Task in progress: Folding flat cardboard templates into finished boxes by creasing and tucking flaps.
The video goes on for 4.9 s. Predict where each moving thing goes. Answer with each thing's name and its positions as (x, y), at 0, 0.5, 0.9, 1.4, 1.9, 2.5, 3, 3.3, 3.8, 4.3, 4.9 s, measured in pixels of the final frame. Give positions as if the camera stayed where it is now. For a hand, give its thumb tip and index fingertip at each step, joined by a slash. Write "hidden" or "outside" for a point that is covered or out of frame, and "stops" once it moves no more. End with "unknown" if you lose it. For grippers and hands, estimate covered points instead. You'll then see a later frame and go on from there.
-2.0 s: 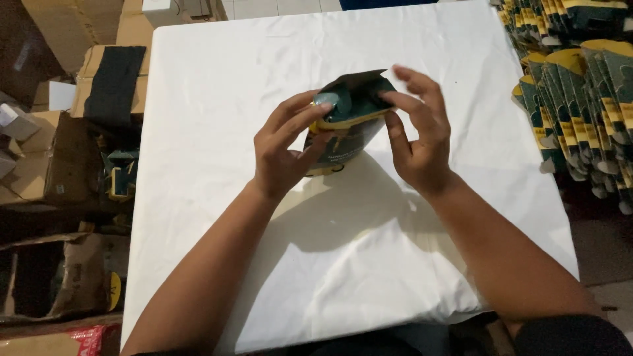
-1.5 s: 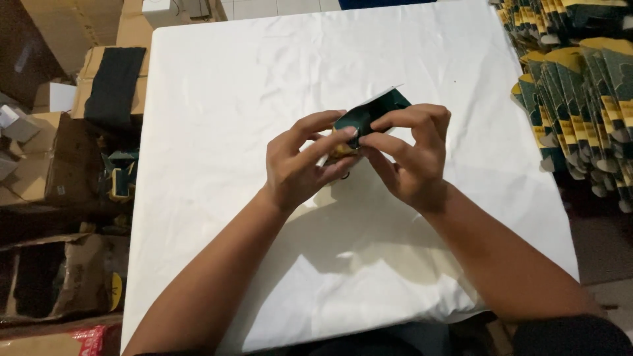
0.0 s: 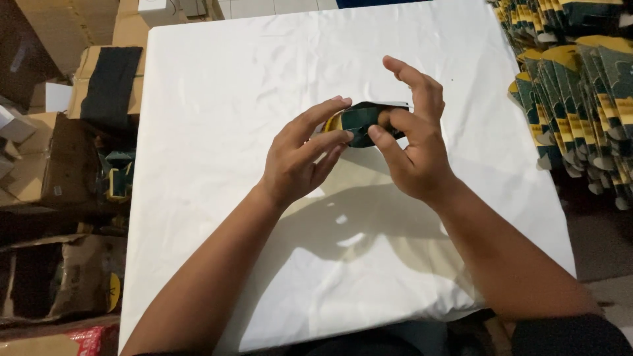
green and yellow cardboard gift box: (364, 124) (360, 123) (360, 124) (362, 123) (352, 110) (347, 119) (353, 118) (352, 118) (351, 122) (345, 111) (347, 107)
left hand: (339, 139)/(347, 136) (347, 142)/(344, 142) (350, 141)/(345, 141) (353, 145)/(349, 130) (326, 127)/(324, 114) (351, 134)/(347, 125) (356, 139)/(353, 133) (358, 140)/(353, 134) (354, 139)/(354, 134) (349, 128)/(344, 128) (333, 128)/(326, 104)
right hand: (376, 129)/(379, 140) (359, 135)/(372, 145) (362, 137)/(369, 137) (363, 132)/(367, 144) (399, 110)/(387, 97) (371, 135)/(362, 109) (375, 122)/(376, 114) (375, 120)/(378, 117) (378, 120)/(365, 113) (362, 137)/(359, 118) (373, 127)/(366, 106)

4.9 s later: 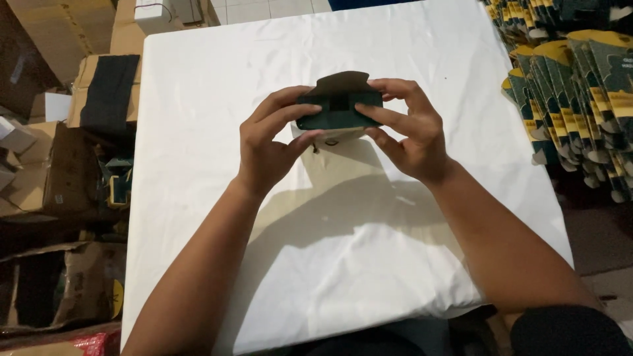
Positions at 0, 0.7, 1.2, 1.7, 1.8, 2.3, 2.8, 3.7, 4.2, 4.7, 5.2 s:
green and yellow cardboard gift box: (339, 109) (344, 107) (347, 117) (371, 145) (363, 149) (352, 151) (345, 144) (343, 140) (353, 122) (340, 118) (338, 117)
left hand: (327, 130)/(319, 106) (348, 145)/(313, 73) (333, 134)/(330, 85) (388, 215)/(360, 111) (382, 209)/(352, 114) (373, 196)/(346, 112) (371, 183)/(332, 104) (362, 162)/(325, 111) (367, 158)/(313, 98) (314, 131)/(315, 112) (314, 124)/(313, 112)
right hand: (366, 127)/(359, 107) (339, 155)/(346, 123) (350, 154)/(377, 106) (398, 120)/(392, 103) (391, 124)/(384, 108) (357, 156)/(370, 129) (361, 137)/(368, 115) (345, 166)/(345, 120) (359, 144)/(383, 90) (357, 134)/(356, 99) (373, 127)/(361, 112)

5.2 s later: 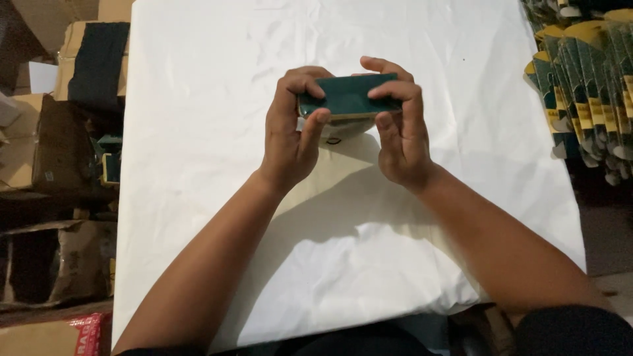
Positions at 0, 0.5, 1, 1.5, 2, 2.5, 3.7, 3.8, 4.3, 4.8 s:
green and yellow cardboard gift box: (348, 101) (331, 68) (345, 98) (318, 92) (318, 95) (317, 99) (328, 109) stops
left hand: (321, 109)/(319, 94) (253, 69)/(253, 67) (355, 122)/(316, 65) (353, 134)/(278, 63) (341, 125)/(281, 73) (343, 124)/(276, 78) (305, 104)/(315, 91) (306, 102)/(316, 89) (312, 100)/(297, 94) (305, 96)/(288, 85)
right hand: (387, 114)/(373, 95) (368, 93)/(391, 60) (361, 103)/(396, 43) (355, 119)/(350, 70) (385, 56)/(386, 61) (375, 57)/(341, 35) (352, 112)/(344, 85) (352, 111)/(345, 86) (362, 98)/(369, 89) (364, 99)/(379, 82)

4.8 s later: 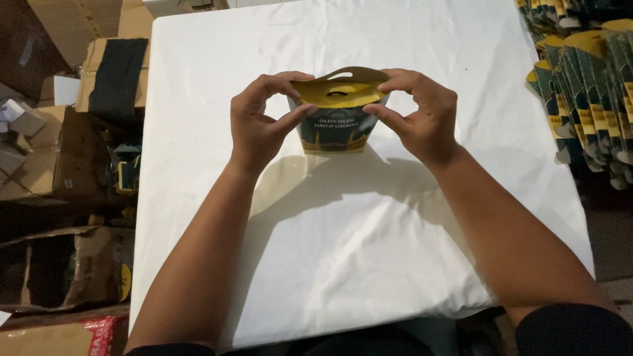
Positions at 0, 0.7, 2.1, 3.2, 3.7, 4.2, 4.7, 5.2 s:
green and yellow cardboard gift box: (336, 114) (338, 116) (343, 119) (349, 128) (357, 136) (364, 142) (341, 121) (330, 119)
left hand: (314, 104)/(298, 93) (324, 107)/(306, 95) (297, 91)/(304, 74) (356, 127)/(328, 107) (367, 130)/(338, 114) (374, 138)/(343, 125) (300, 83)/(303, 97) (256, 59)/(277, 76)
right hand: (369, 106)/(383, 90) (370, 103)/(368, 91) (385, 93)/(363, 92) (356, 113)/(359, 104) (370, 98)/(368, 96) (403, 66)/(409, 36) (389, 61)/(365, 44) (341, 96)/(366, 32)

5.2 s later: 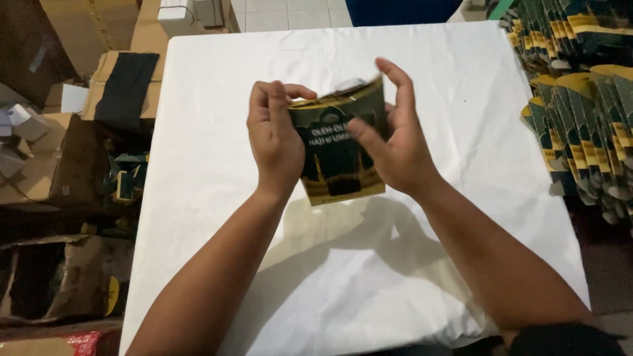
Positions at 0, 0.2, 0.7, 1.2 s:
green and yellow cardboard gift box: (339, 143) (325, 126) (322, 103) (285, 93)
left hand: (273, 85)/(291, 100) (241, 78)/(266, 97) (356, 118)/(330, 97) (282, 96)/(274, 91)
right hand: (351, 123)/(376, 65) (336, 164)/(335, 117) (327, 162)/(339, 102) (368, 176)/(372, 138)

